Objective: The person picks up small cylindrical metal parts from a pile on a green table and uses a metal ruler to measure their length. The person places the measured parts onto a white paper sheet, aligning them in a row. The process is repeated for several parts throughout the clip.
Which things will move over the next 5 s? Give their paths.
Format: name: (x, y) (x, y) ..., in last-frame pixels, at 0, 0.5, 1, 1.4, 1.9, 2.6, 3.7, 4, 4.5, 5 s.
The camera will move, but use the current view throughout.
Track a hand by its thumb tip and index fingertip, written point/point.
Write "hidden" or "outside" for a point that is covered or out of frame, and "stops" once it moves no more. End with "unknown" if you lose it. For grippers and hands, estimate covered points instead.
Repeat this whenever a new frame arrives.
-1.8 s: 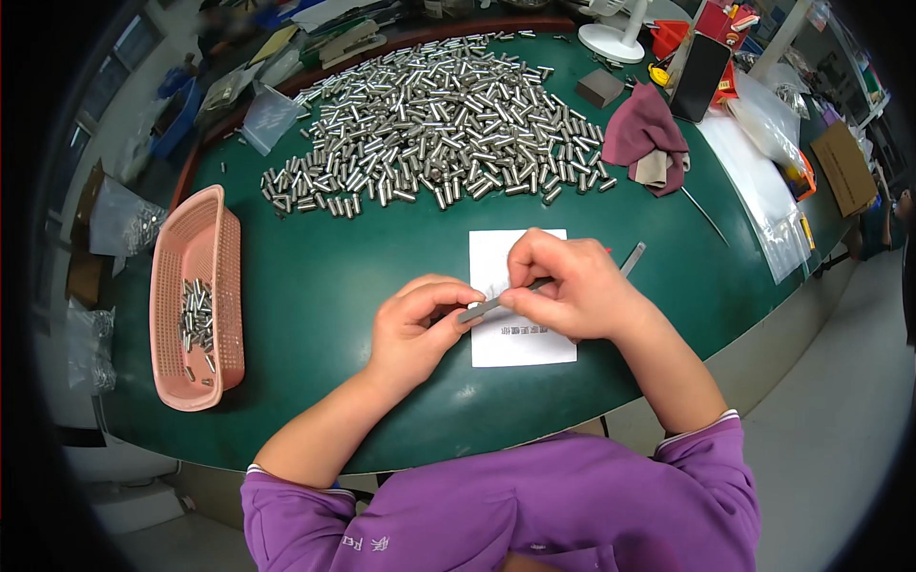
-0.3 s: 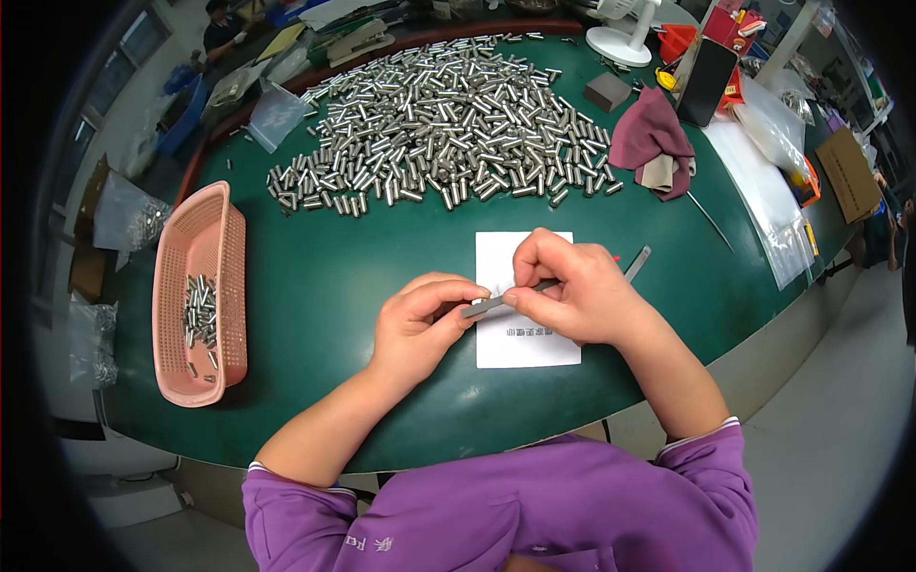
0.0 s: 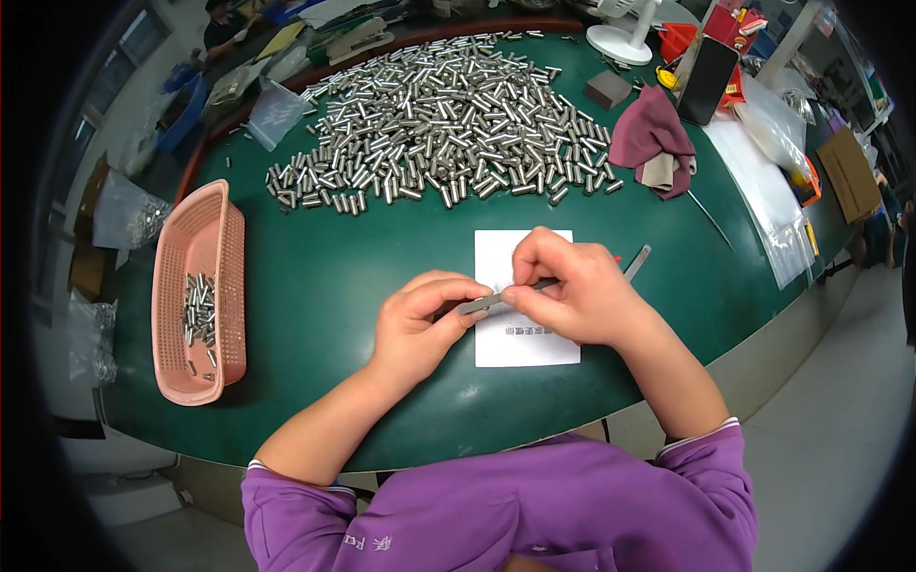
flat metal file with red handle: (508, 296) (502, 297) (548, 273) (528, 283) (559, 248) (540, 252) (558, 252) stops
small metal cylinder: (479, 300) (478, 297) (469, 295) (471, 292) (467, 283) (467, 288) hidden hidden hidden hidden
left hand: (472, 310)/(481, 293) (472, 307)/(480, 289) (464, 306)/(473, 288) (467, 303)/(475, 285) (462, 295)/(470, 268) (449, 278)/(456, 269) (199, 313)/(194, 306) (247, 275)/(244, 260) (469, 223)/(473, 208) (518, 204)/(517, 197)
right hand: (513, 295)/(531, 276) (508, 293)/(526, 273) (540, 278)/(555, 254) (524, 286)/(540, 265) (555, 253)/(562, 238) (546, 245)/(538, 233) (550, 228)/(546, 212) (589, 200)/(579, 186) (570, 193)/(559, 178) (557, 214)/(555, 200)

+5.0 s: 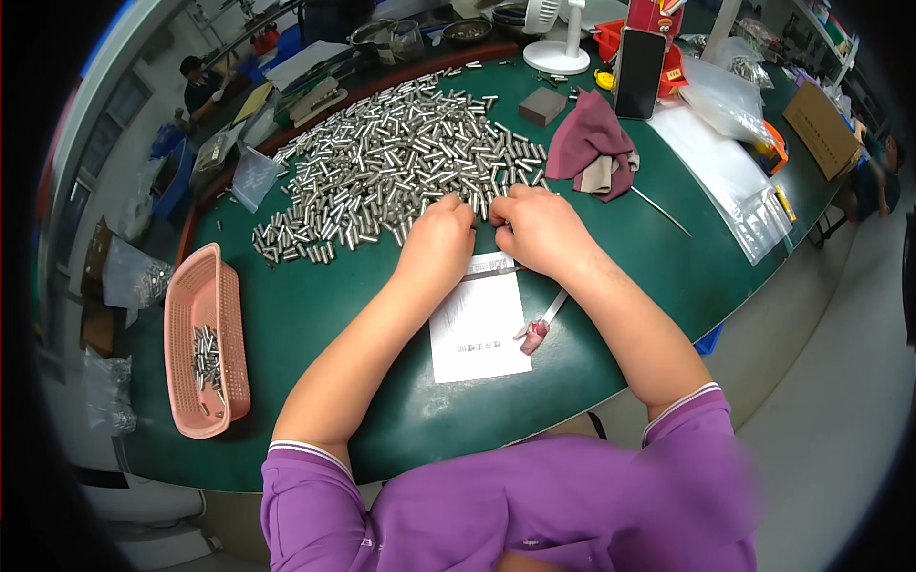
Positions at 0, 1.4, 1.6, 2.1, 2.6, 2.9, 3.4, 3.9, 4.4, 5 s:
small metal cylinder: hidden (437, 371) (439, 345) (452, 331) (448, 333) (445, 335) (440, 338) (440, 338) (440, 339) (433, 321)
small metal cylinder: hidden (470, 310) (463, 321) (459, 326) (458, 337) (453, 335) (444, 334) stops
left hand: (470, 232)/(467, 226) (439, 394)/(453, 372) (442, 364)/(445, 320) (455, 350)/(452, 286) (466, 359)/(468, 318) (459, 355)/(467, 334) (451, 361)/(446, 296) (435, 365)/(442, 303) (431, 356)/(439, 317) (432, 341)/(427, 308)
right hand: (506, 235)/(503, 222) (497, 326)/(494, 312) (491, 339)/(483, 317) (490, 337)/(482, 320) (512, 284)/(509, 265) (556, 218)/(555, 202) (534, 219)/(534, 211) (493, 331)/(485, 327) (491, 317)/(481, 309) (505, 273)/(496, 262)

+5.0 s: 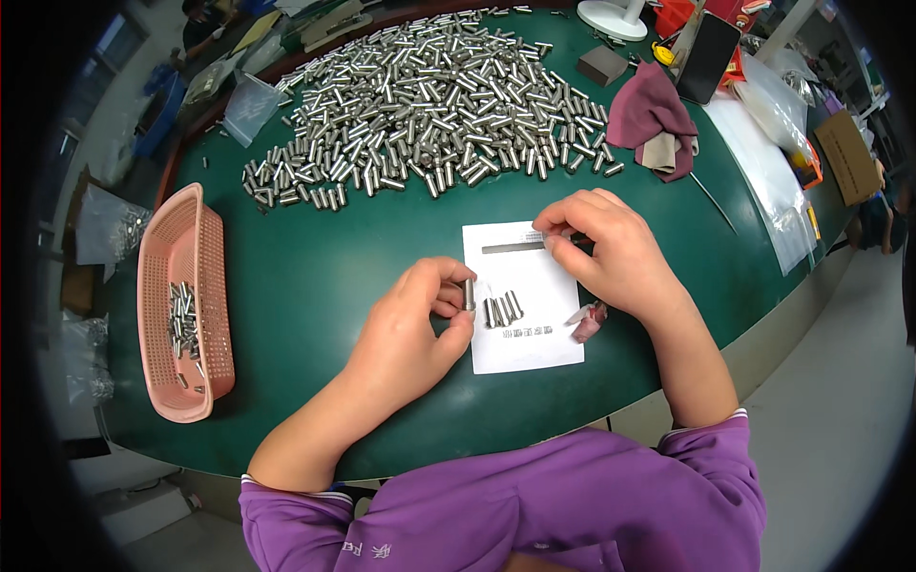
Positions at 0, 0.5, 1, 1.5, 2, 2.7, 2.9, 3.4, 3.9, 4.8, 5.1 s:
flat metal file with red handle: (541, 245) (549, 246) (542, 242) (505, 292) (553, 263) (550, 269) (544, 267) (521, 276) (550, 250) (506, 289) (509, 293)
small metal cylinder: (468, 293) (474, 281) (465, 274) (474, 277) (467, 278) (473, 285) (475, 285) (475, 287) (456, 270) (470, 279) (477, 284)
left hand: (463, 317)/(463, 277) (473, 309)/(470, 255) (468, 300)/(462, 248) (473, 303)/(471, 257) (464, 298)/(460, 252) (467, 305)/(467, 261) (469, 304)/(469, 259) (470, 303)/(469, 259) (465, 295)/(452, 246) (476, 309)/(469, 260) (476, 307)/(469, 263)
right hand: (557, 244)/(548, 230) (558, 247)/(562, 239) (554, 243)/(556, 231) (519, 292)/(527, 269) (555, 263)/(564, 244) (554, 269)/(560, 249) (546, 267)/(555, 246) (539, 271)/(546, 251) (554, 248)/(559, 228) (516, 287)/(517, 258) (528, 287)/(527, 263)

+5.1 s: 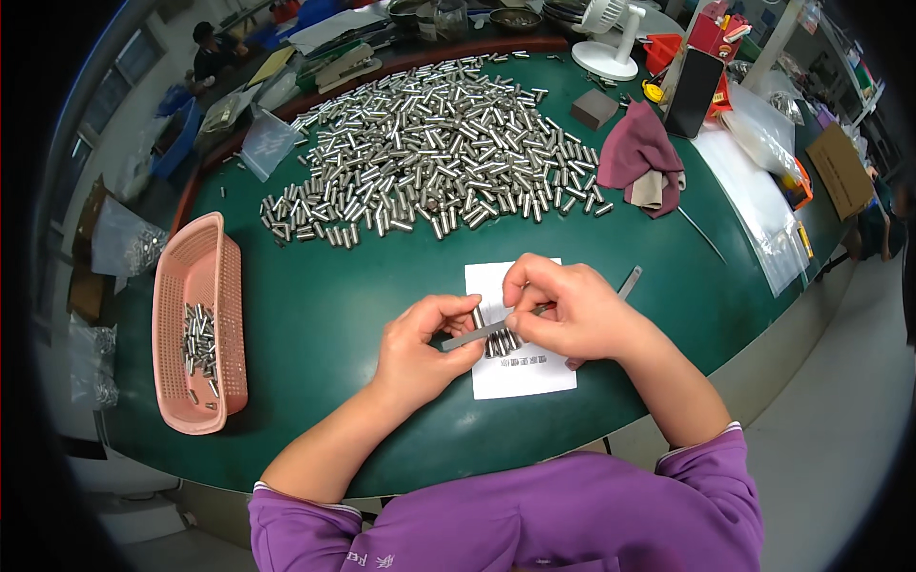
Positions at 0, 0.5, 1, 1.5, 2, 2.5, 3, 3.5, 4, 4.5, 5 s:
flat metal file with red handle: (507, 325) (501, 325) (555, 277) (550, 261) (547, 263) (545, 270) (563, 269) stops
metal blade with pink wrapped end: (627, 286) (627, 286) (627, 286) (627, 286) (627, 286) (627, 286) (634, 289) (561, 255) (592, 276) hidden hidden
small metal cylinder: (478, 317) (479, 318) (465, 317) (467, 338) (473, 341) hidden hidden hidden hidden hidden hidden
left hand: (477, 338)/(471, 298) (476, 335)/(471, 298) (474, 336)/(462, 296) (462, 355)/(469, 324) (463, 357)/(482, 320) (462, 357)/(509, 333) (467, 372)/(498, 320) (482, 334)/(484, 327) (482, 337)/(480, 326) (487, 335)/(482, 332) (487, 335)/(485, 331)
right hand: (524, 320)/(523, 297) (516, 321)/(519, 295) (559, 281)/(560, 260) (559, 265)/(554, 246) (556, 266)/(549, 245) (561, 269)/(542, 260) (587, 350)/(581, 343) (524, 257)/(526, 230) (521, 282)/(499, 266) (587, 233)/(584, 319) (590, 225)/(578, 309)

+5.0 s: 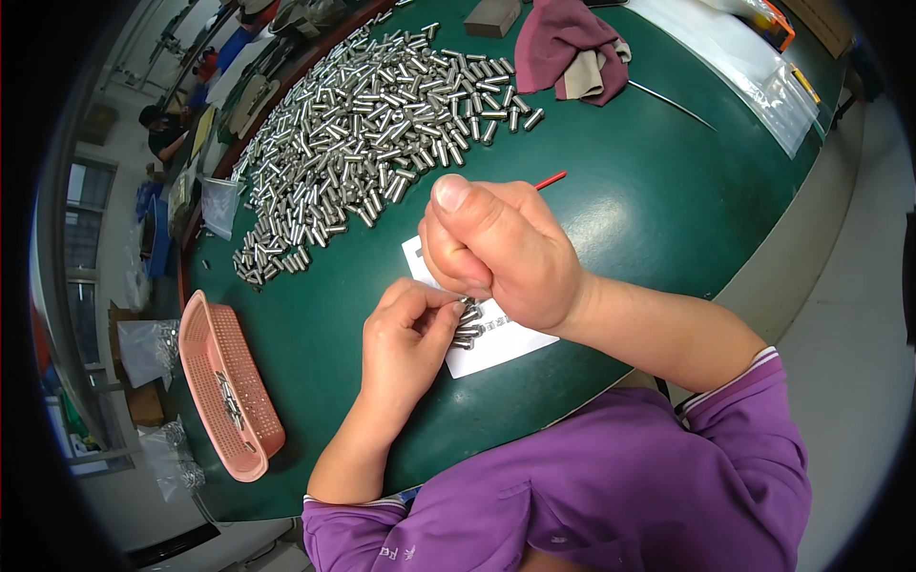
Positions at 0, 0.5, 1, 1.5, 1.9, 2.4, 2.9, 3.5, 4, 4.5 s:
metal blade with pink wrapped end: hidden hidden hidden hidden (480, 299) (484, 300) (489, 300) (493, 298) (497, 296) (497, 308)
left hand: (455, 306)/(451, 302) (451, 310)/(446, 298) (451, 304)/(445, 300) (451, 304)/(447, 301) (451, 302)/(446, 301) (453, 306)/(449, 292) (455, 313)/(453, 291) (453, 313)/(454, 295) (456, 344)/(449, 319) (467, 335)/(454, 315)
right hand: (445, 170)/(485, 271) (417, 189)/(453, 275) (441, 177)/(474, 276) (415, 189)/(453, 279) (442, 168)/(476, 264) (421, 187)/(449, 279) (453, 165)/(478, 267) (435, 190)/(463, 285) (466, 149)/(486, 249) (453, 166)/(486, 267)

